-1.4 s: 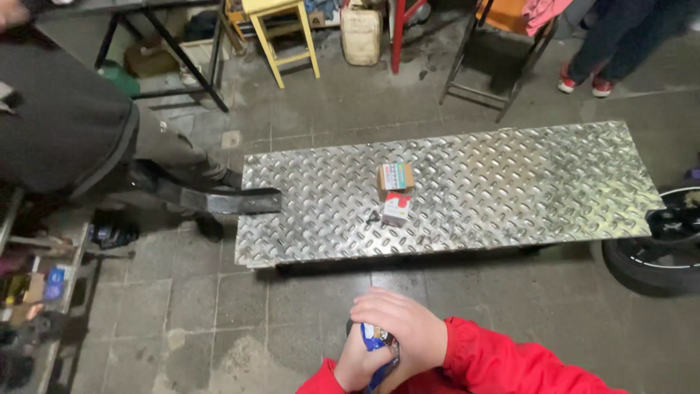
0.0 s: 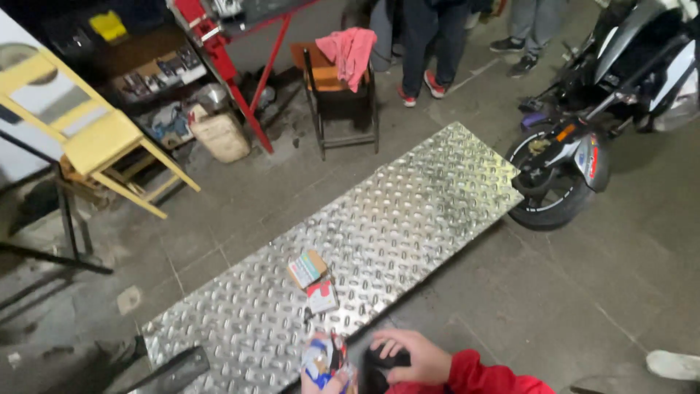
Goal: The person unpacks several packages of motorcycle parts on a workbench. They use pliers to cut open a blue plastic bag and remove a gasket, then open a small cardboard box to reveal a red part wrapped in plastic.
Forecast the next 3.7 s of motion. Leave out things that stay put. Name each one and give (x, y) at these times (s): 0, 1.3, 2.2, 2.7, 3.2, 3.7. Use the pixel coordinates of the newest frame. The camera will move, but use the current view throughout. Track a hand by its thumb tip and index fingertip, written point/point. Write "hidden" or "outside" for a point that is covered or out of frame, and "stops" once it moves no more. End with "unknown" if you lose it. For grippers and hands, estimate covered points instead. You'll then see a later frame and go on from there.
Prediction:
right hand: (391, 374)/(373, 334) outside outside outside outside outside

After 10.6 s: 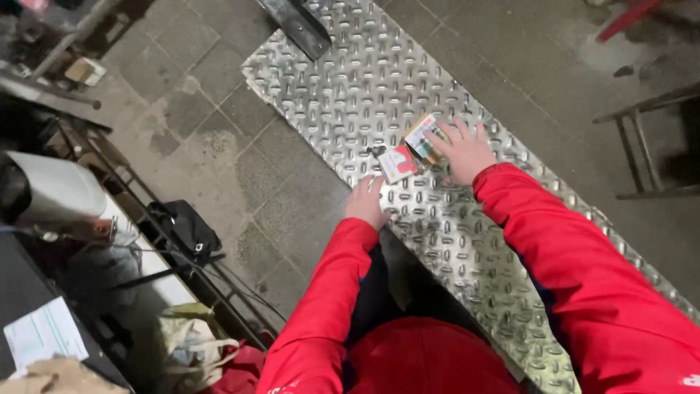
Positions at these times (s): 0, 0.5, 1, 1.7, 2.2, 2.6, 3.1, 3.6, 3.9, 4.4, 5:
red and white air filter box: (397, 164) (380, 201) (294, 332) outside outside outside outside outside outside outside outside
small brown cardboard box: (428, 140) (413, 158) (419, 213) (200, 390) outside outside stops
left hand: (389, 214)/(383, 177) (380, 219)/(363, 193) (310, 348)/(281, 346) outside outside outside outside outside outside outside outside
right hand: (448, 182)/(427, 132) (424, 173)/(404, 159) (438, 225)/(425, 192) (220, 382)/(175, 380) outside outside outside outside outside outside outside

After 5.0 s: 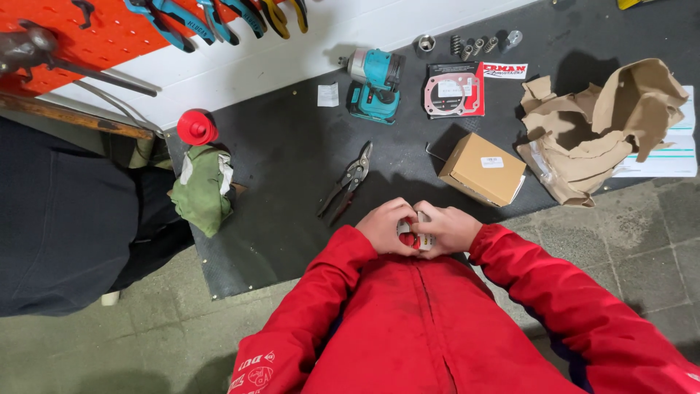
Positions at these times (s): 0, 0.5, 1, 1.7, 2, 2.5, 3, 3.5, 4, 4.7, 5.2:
red and white air filter box: (415, 232) (411, 233) (410, 234) (408, 221) (403, 223) (401, 225) (404, 228) (404, 182) (386, 169) stops
red foam air filter: hidden hidden hidden (408, 223) (407, 227) (397, 228) (398, 226) (337, 195) (380, 203) (399, 201) (418, 209)
clear plastic bag: hidden hidden hidden hidden hidden hidden hidden (344, 192) (384, 203) (402, 203) (418, 211)
left hand: (415, 253)/(414, 225) (408, 251)/(410, 214) (407, 255)/(415, 213) (375, 230)/(389, 218) (392, 240)/(395, 243) (394, 231)/(398, 210) (400, 238)/(397, 219) (327, 216)/(318, 184) (364, 209)/(358, 181) (382, 200)/(377, 179) (394, 202)/(389, 184)
right hand: (422, 257)/(413, 232) (415, 254)/(413, 225) (417, 254)/(414, 225) (423, 244)/(417, 206) (419, 243)/(414, 203) (409, 243)/(406, 202) (411, 245)/(407, 207) (412, 199)/(425, 161) (428, 210)/(420, 200) (430, 212)/(433, 183) (423, 216)/(429, 188)

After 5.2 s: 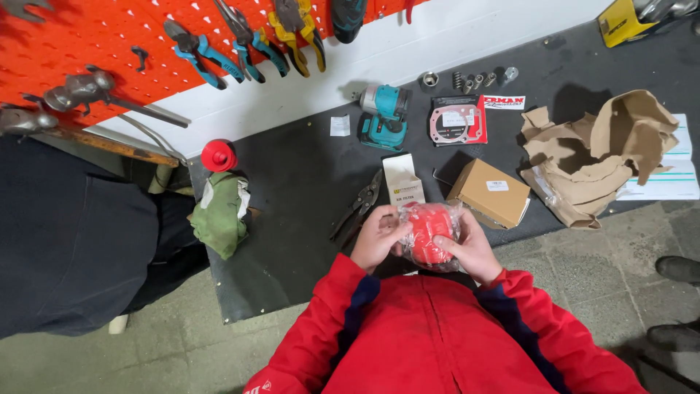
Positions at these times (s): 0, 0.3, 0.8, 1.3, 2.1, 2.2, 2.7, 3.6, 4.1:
red foam air filter: (430, 233) (426, 231) (423, 232) (431, 241) (424, 251) (424, 255) (423, 269) (383, 226) (425, 225)
clear plastic bag: (430, 235) (429, 234) (423, 236) (426, 241) (420, 247) (415, 250) (415, 258) (458, 199) (446, 186)
left hand: (407, 227)/(401, 210) (396, 230)/(405, 231) (403, 244)/(411, 231) (416, 246)/(410, 227) (408, 247)/(405, 241) (411, 251)/(407, 228) (411, 264)/(414, 246) (363, 227)/(361, 227) (404, 226)/(398, 201)
right hand: (435, 240)/(440, 213) (450, 224)/(450, 224) (448, 225)/(450, 216) (446, 230)/(446, 204) (438, 218)/(438, 224) (440, 219)/(439, 224) (435, 232)/(434, 238) (503, 189)/(497, 188) (440, 238)/(434, 209)

